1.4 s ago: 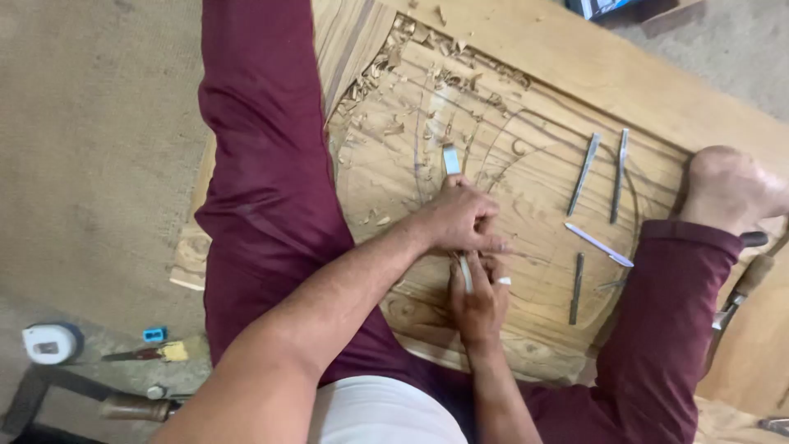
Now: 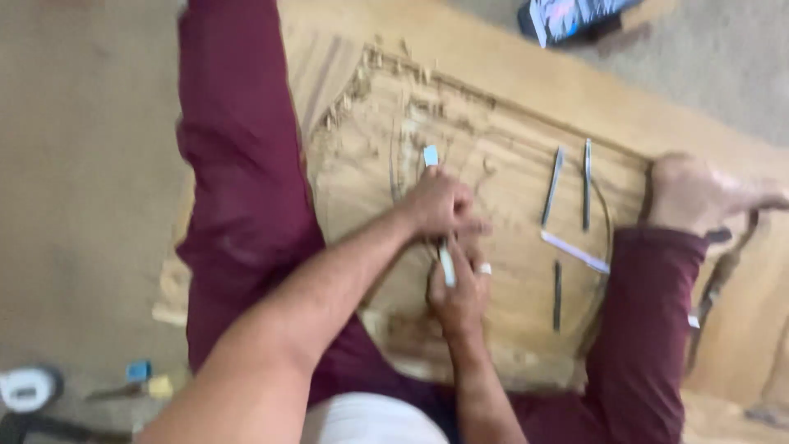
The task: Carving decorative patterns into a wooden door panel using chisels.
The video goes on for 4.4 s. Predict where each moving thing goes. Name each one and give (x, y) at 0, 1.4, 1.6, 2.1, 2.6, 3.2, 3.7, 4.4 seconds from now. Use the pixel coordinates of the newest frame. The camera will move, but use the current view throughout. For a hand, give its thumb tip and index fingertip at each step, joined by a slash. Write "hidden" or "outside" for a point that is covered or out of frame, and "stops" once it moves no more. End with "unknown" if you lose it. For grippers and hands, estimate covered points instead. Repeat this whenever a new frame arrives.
wide chisel with white handle: (439, 220) (442, 197) (445, 189) (449, 180) (447, 186) (451, 189) (498, 263) (510, 261)
left hand: (487, 231)/(452, 219) (504, 212)/(468, 200) (511, 200)/(473, 189) (515, 181)/(477, 174) (512, 185)/(474, 177) (518, 185)/(475, 173) (455, 245)/(422, 186) (457, 216)/(431, 136)
right hand: (442, 264)/(450, 238) (444, 257)/(453, 229) (440, 243)/(453, 217) (443, 233)/(453, 201) (445, 231)/(454, 210) (444, 239)/(456, 212) (496, 316)/(510, 287) (502, 314)/(520, 285)

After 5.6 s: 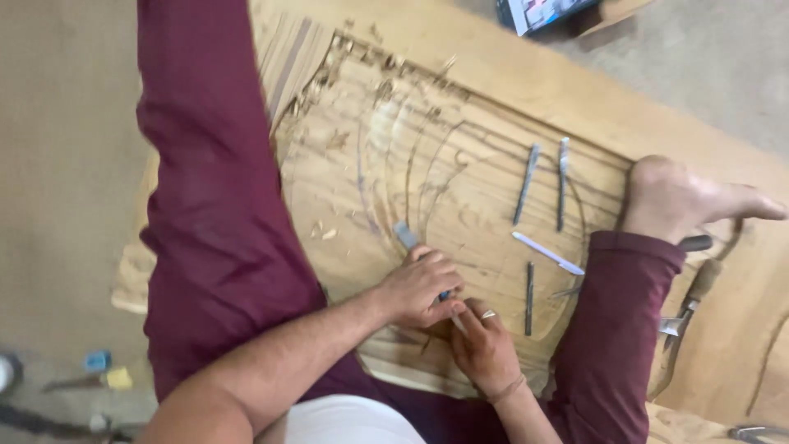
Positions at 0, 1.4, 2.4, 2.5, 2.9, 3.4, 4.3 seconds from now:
black smartphone: (549, 10) (575, 10) (561, 11) (562, 14) (573, 27) (554, 10) hidden
left hand: (463, 310)/(456, 291) (433, 311)/(442, 292) (443, 307)/(453, 290) (443, 305)/(452, 289) (444, 305)/(453, 289) (441, 298)/(450, 284) (464, 314)/(460, 295)
right hand: (457, 333)/(456, 303) (593, 30)/outside (587, 27)/(604, 16) (592, 30)/(590, 30) (603, 33)/(612, 26) (496, 184)/(510, 169) (454, 337)/(448, 313)

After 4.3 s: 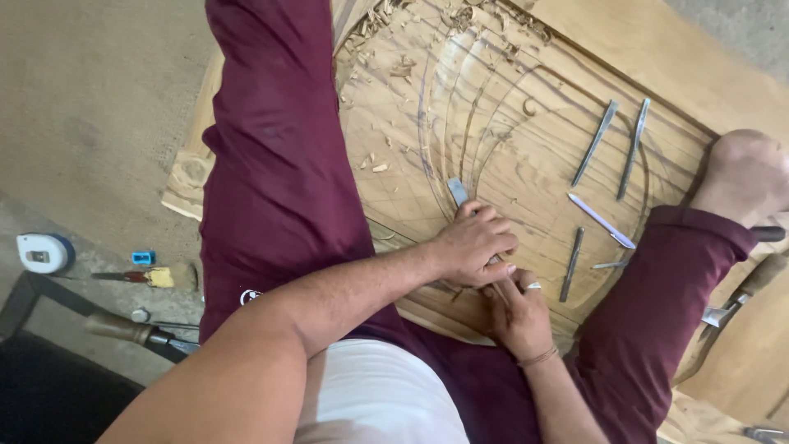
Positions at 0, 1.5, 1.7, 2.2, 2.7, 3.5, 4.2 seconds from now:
wide chisel with white handle: (486, 244) (493, 230) (492, 191) (494, 219) (495, 222) (499, 202) (481, 218)
left hand: (509, 270)/(507, 250) (510, 269)/(507, 238) (520, 235)/(502, 215) (516, 258)/(507, 228) (520, 256)/(504, 233) (527, 233)/(510, 217) (509, 253)/(488, 239)
right hand: (494, 291)/(492, 267) (506, 262)/(506, 243) (500, 262)/(501, 241) (506, 256)/(507, 236) (505, 263)/(505, 242) (494, 249)/(501, 236) (484, 254)/(493, 236)

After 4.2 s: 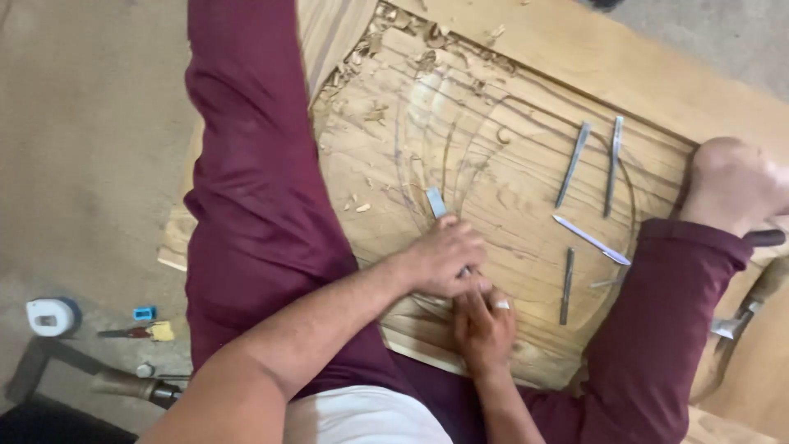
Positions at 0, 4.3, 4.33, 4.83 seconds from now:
wide chisel with white handle: (459, 253) (587, 233) stops
left hand: (488, 286)/(468, 272) (221, 349)/(223, 320) (214, 347)/(214, 318) (307, 308)/(303, 281)
right hand: (464, 288)/(470, 270) outside outside (779, 285)/(783, 291)

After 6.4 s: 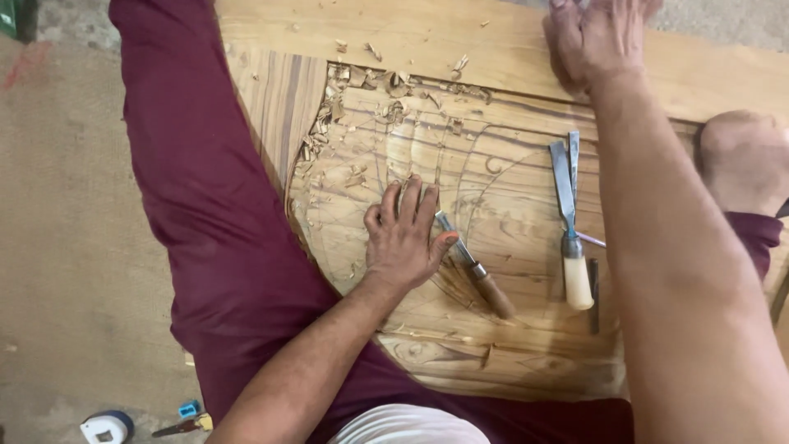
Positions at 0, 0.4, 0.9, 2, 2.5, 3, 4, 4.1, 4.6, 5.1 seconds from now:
narrow chisel with brown wooden handle: (472, 263) (472, 263) (477, 306) (466, 336) (457, 313) (458, 336) (445, 303) stops
left hand: (454, 232)/(430, 188) (454, 233)/(429, 188) (457, 250)/(428, 200) (507, 335)/(498, 315) (508, 315)/(481, 316) (499, 325)/(485, 318) (489, 309)/(475, 307) (488, 305)/(477, 301) (489, 303)/(481, 296) (492, 291)/(470, 292)

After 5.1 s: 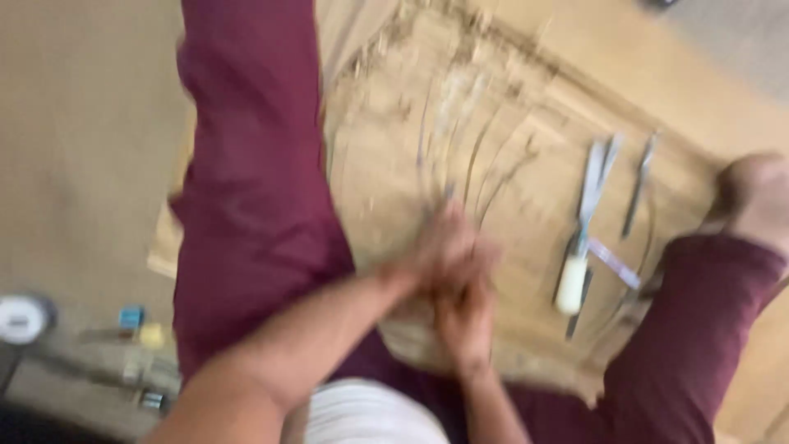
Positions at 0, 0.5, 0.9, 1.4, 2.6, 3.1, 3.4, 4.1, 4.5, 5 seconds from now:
narrow chisel with brown wooden handle: (454, 253) (456, 242) (450, 251) (445, 259) (454, 223) (451, 208) (450, 223) (448, 213) (453, 186) (451, 193)
left hand: (502, 249)/(473, 251) (502, 255)/(486, 257) (495, 252)/(472, 255) (511, 180)/(482, 189) (499, 227)/(475, 230) (496, 219)/(473, 223) (498, 228)/(480, 230) (496, 214)/(472, 217) (504, 193)/(478, 198) (503, 193)/(466, 200)
right hand: (445, 278)/(451, 259) (445, 281)/(447, 266) (445, 269)/(450, 251) (440, 254)/(445, 247) (437, 264)/(439, 257) (435, 248)/(436, 236) (435, 258)/(442, 247) (436, 231)/(445, 213) (437, 226)/(442, 213) (430, 231)/(442, 206)

